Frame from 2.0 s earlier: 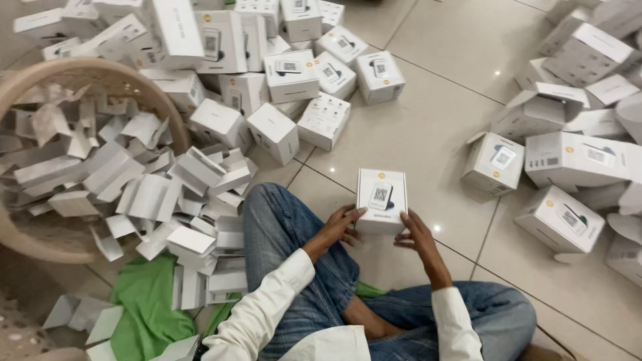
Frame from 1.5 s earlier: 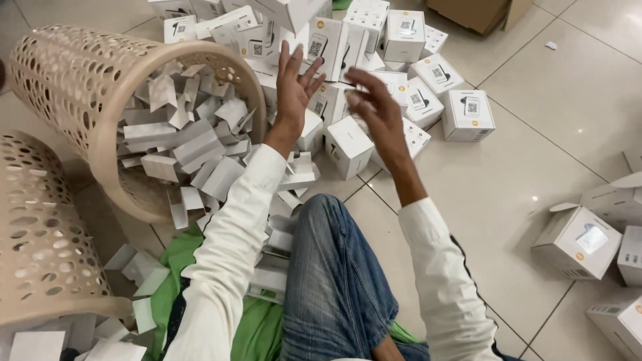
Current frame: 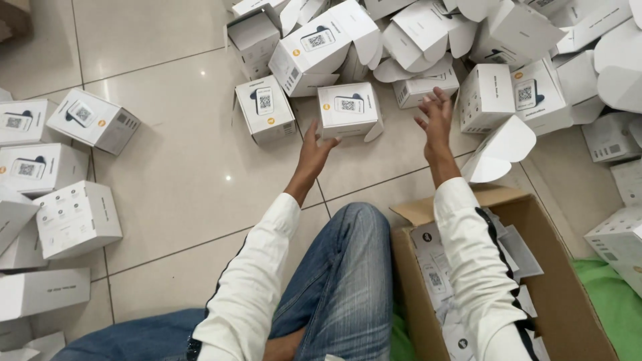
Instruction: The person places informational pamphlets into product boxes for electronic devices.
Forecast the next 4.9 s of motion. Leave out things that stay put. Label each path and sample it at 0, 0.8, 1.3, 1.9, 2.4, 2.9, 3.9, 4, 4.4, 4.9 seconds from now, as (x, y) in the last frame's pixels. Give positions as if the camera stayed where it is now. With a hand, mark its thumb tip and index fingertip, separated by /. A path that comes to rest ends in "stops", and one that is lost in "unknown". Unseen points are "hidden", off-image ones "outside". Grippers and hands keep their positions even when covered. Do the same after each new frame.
white product box with hinged lid: (348, 110) (271, 156) (228, 258) (197, 272) (225, 249) (230, 258) stops
bunch of white pamphlets: hidden hidden hidden hidden hidden hidden hidden hidden (485, 248) (503, 261)
left hand: (341, 141)/(322, 121) (241, 170)/(223, 160) (208, 280)/(199, 262) (151, 297)/(159, 274) (200, 271)/(192, 253) (201, 285)/(182, 268) (469, 269)/(471, 233) (462, 268)/(466, 230) (463, 264)/(473, 226) (460, 240)/(465, 234)
right hand: (424, 98)/(432, 88) (316, 152)/(312, 149) (248, 256)/(257, 234) (235, 241)/(232, 227) (240, 266)/(248, 235) (242, 263)/(243, 242) (499, 286)/(523, 265) (495, 284)/(517, 262) (515, 276)/(523, 277) (535, 272)/(537, 268)

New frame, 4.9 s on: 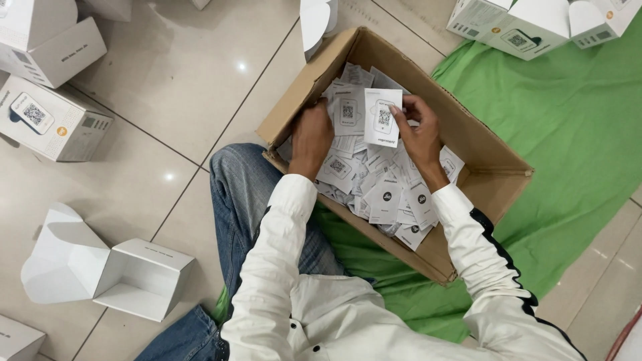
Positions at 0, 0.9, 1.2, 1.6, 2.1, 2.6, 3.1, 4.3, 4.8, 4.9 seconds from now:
bunch of white pamphlets: (366, 115) (336, 138) (342, 121) (293, 159) (188, 297) (141, 289) (153, 279) (137, 312) stops
small white sachet: hidden hidden (356, 88) (295, 159) (190, 303) (146, 288) hidden hidden hidden hidden
left hand: (323, 121)/(326, 110) (334, 133)/(333, 112) (332, 121)/(326, 103) (286, 159)/(284, 147) (171, 307)/(168, 291) (144, 311)/(111, 306) (149, 286)/(124, 286) outside outside outside
right hand: (392, 109)/(394, 102) (361, 101)/(351, 83) (360, 95)/(359, 88) (313, 164)/(328, 109) (215, 326)/(134, 311) (135, 295)/(125, 281) (143, 291)/(133, 283) outside outside outside

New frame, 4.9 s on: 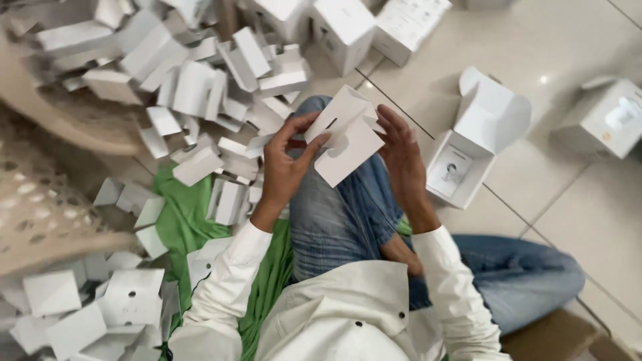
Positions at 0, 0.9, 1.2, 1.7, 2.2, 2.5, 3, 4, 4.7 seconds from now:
folded white cardboard insert with slot: (344, 134) (468, 172) (462, 172) (454, 161) stops
folded white cardboard insert with round hole: (208, 259) (208, 259) (208, 259) (208, 259) (208, 259) (213, 272) (227, 203) (495, 139) (474, 154)
left hand: (322, 134)/(315, 110) (464, 153)/(471, 143) (455, 146)/(458, 149) (334, 154)/(349, 131) (136, 278)/(131, 265) (199, 281)/(196, 268) (177, 217)/(187, 193) (469, 139)/(482, 106) (464, 149)/(481, 114)
right hand: (417, 129)/(387, 105) (495, 169)/(499, 161) (484, 173)/(488, 160) (397, 137)/(397, 121) (176, 275)/(141, 249) (218, 270)/(181, 240) (241, 196)/(230, 176) (512, 171)/(538, 127) (497, 160)/(514, 140)

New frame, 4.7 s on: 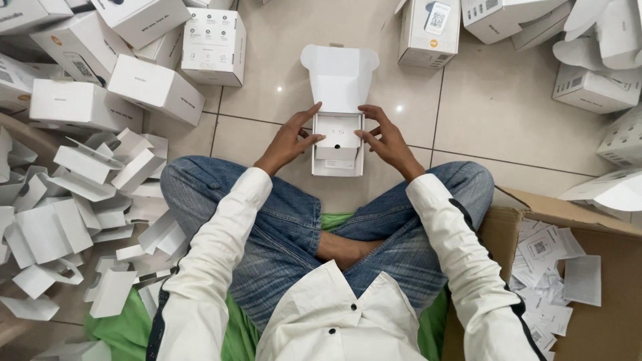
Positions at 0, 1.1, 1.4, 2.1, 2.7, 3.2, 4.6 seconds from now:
left hand: (324, 139)/(320, 101) (326, 138)/(317, 97) (326, 153)/(318, 108) (326, 151)/(318, 114) (325, 132)/(315, 131) (331, 183)/(313, 154) (327, 179)/(318, 174)
right hand: (354, 133)/(362, 106) (360, 126)/(368, 102) (365, 144)/(361, 115) (356, 148)/(366, 116) (373, 137)/(379, 117) (358, 181)/(372, 149) (355, 182)/(368, 164)

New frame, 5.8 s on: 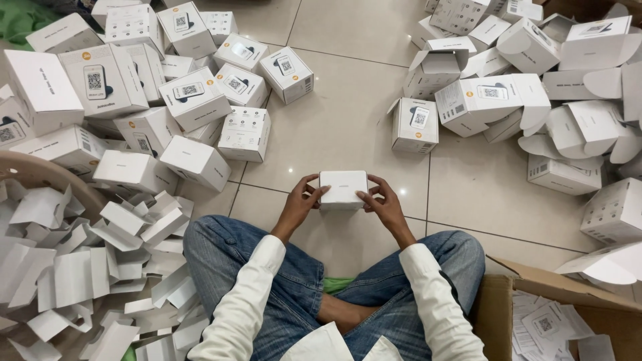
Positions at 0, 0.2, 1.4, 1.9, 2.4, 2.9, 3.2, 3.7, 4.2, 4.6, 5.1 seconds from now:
white product box with hinged lid: (343, 191) (341, 212) hidden hidden hidden hidden hidden hidden hidden hidden hidden
white product box with open lid: (605, 265) (605, 265) (605, 265) (605, 265) (605, 265) (605, 265) (605, 265) outside (446, 190) (342, 220) (333, 230)
left hand: (327, 189)/(317, 177) (324, 233)/(311, 210) (109, 177)/(106, 159) (222, 217)/(223, 213) (353, 216)/(356, 208) (570, 271)/(578, 266) (600, 300)/(612, 291) (510, 250)/(494, 210) (368, 183)/(364, 191) (294, 165)/(289, 155) (315, 240)/(303, 220)
right hand: (359, 195)/(368, 178) (359, 227)/(365, 209) (144, 221)/(133, 208) (343, 230)/(338, 228) (419, 217)/(412, 212) outside outside (551, 207)/(540, 199) (462, 202)/(472, 172) (355, 229)/(367, 208) (354, 237)/(360, 219)

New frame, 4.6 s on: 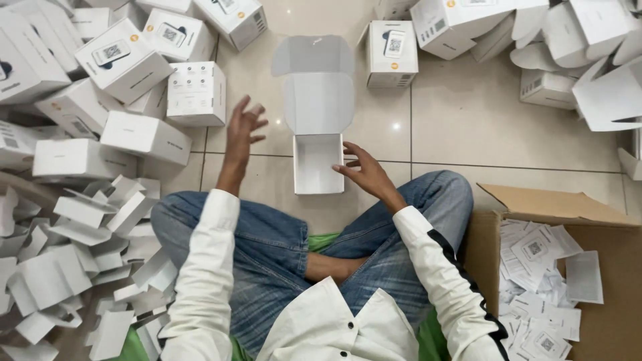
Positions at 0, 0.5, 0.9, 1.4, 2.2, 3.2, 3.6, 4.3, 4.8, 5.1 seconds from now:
white product box with open lid: (318, 160) (315, 171) (299, 166) stops
bunch of white pamphlets: hidden hidden hidden hidden (539, 235) (570, 238) (582, 242) (597, 246) (437, 217) (423, 221)
small white sachet: hidden hidden hidden hidden hidden hidden hidden (593, 279) (568, 276) (481, 251)
left hand: (254, 110)/(249, 97) (296, 184)/(282, 165) (402, 182)/(401, 159) (543, 257)/(554, 224) (519, 233)/(537, 207) (565, 233)/(553, 226) (587, 233)/(576, 230) (578, 244)/(567, 236) (438, 217)/(439, 208) (424, 222)/(423, 212)
right hand: (334, 167)/(346, 142) (334, 176)/(338, 155) (490, 202)/(504, 174) (586, 271)/(603, 262) (559, 268)/(565, 260) (565, 275)/(567, 269) (562, 280)/(569, 267) (594, 277)/(593, 277) (579, 279)/(580, 270) (495, 253)/(493, 243)

